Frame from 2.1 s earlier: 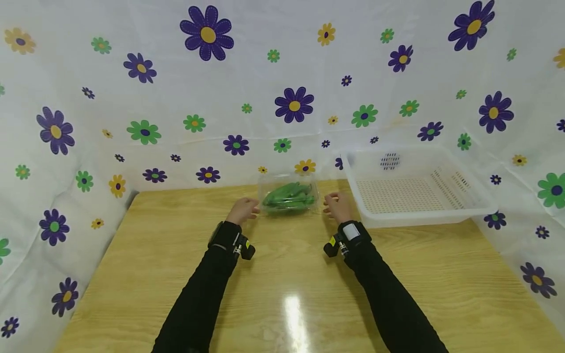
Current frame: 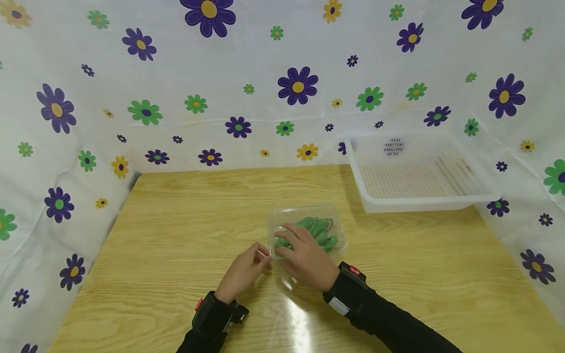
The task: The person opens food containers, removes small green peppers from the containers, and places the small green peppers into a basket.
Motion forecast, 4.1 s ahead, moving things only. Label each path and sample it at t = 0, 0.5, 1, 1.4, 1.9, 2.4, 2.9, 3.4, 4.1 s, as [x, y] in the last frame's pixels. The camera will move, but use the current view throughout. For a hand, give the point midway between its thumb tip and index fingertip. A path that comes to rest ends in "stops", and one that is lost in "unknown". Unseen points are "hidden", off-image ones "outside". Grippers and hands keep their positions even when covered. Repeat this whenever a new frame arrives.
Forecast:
left hand: [264, 252] [271, 256] [270, 256] [272, 255] [273, 253] [274, 254] [275, 248] [276, 246] [275, 243]

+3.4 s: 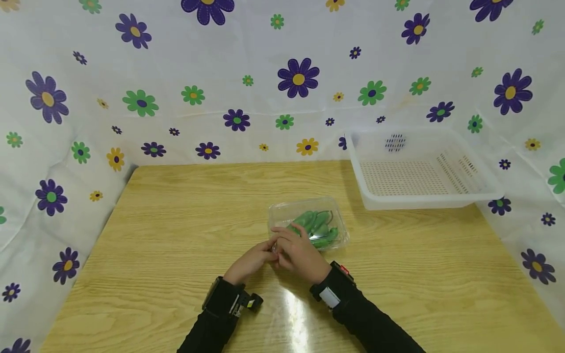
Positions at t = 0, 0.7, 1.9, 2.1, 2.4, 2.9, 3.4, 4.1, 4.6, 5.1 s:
left hand: [274, 242] [273, 240] [266, 243] [270, 246] [284, 249] [308, 246] stops
right hand: [271, 248] [271, 247] [318, 243] [317, 243] [316, 242] stops

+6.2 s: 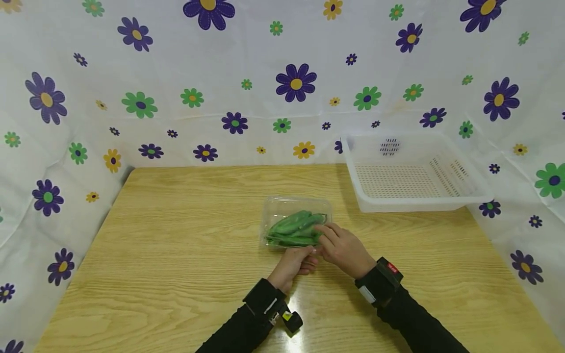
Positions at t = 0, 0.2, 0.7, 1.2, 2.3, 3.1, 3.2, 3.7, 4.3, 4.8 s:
clear plastic clamshell container: [297, 226] [297, 226] [298, 228] [297, 227] [297, 230] [293, 237] stops
left hand: [306, 245] [306, 245] [309, 247] [309, 247] [254, 227] [248, 235] [247, 228] [251, 221] [252, 228] [252, 229]
right hand: [310, 239] [311, 239] [312, 230] [315, 211] [310, 188] [305, 212] [301, 218] [298, 227] stops

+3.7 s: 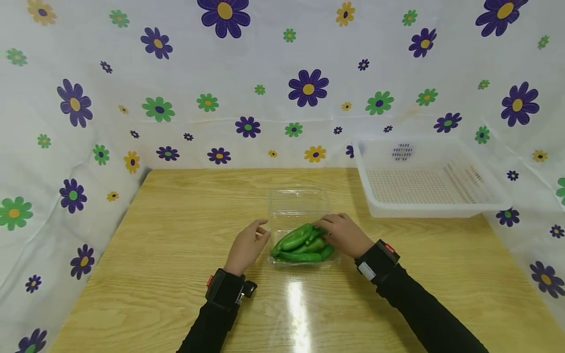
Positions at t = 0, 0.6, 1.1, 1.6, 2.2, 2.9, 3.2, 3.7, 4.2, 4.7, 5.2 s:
small green pepper: [315, 234] [315, 234] [318, 229] [331, 210] [394, 155] [391, 180] [389, 186] stops
right hand: [308, 229] [307, 230] [307, 228] [325, 208] [379, 162] [379, 184] [379, 188] [377, 191] [372, 176] [342, 184] [291, 232]

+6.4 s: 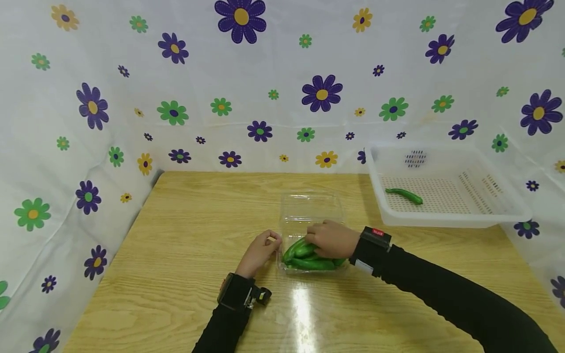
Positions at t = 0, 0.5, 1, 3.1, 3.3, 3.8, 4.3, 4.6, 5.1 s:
small green pepper: [308, 249] [309, 248] [323, 222] [404, 186] stops
right hand: [301, 243] [303, 244] [315, 220] [392, 188] [392, 189] [392, 187] [387, 169] [370, 174] [315, 227]

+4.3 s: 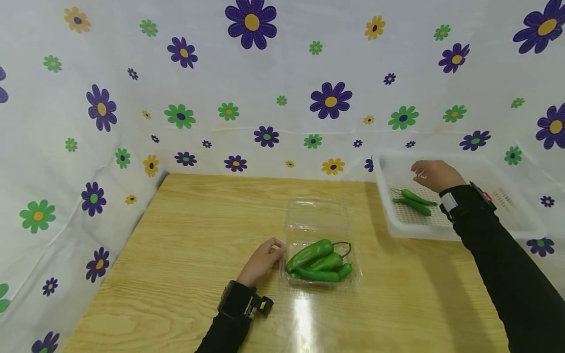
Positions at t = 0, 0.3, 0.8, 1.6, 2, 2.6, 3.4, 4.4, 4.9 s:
small green pepper: [318, 276] [318, 276] [318, 276] [314, 274] [315, 273] [315, 273] [365, 196] [428, 182] hidden
right hand: [396, 178] [378, 183] [321, 236] [302, 268] [301, 269] [301, 269] [351, 199] [411, 184] unknown

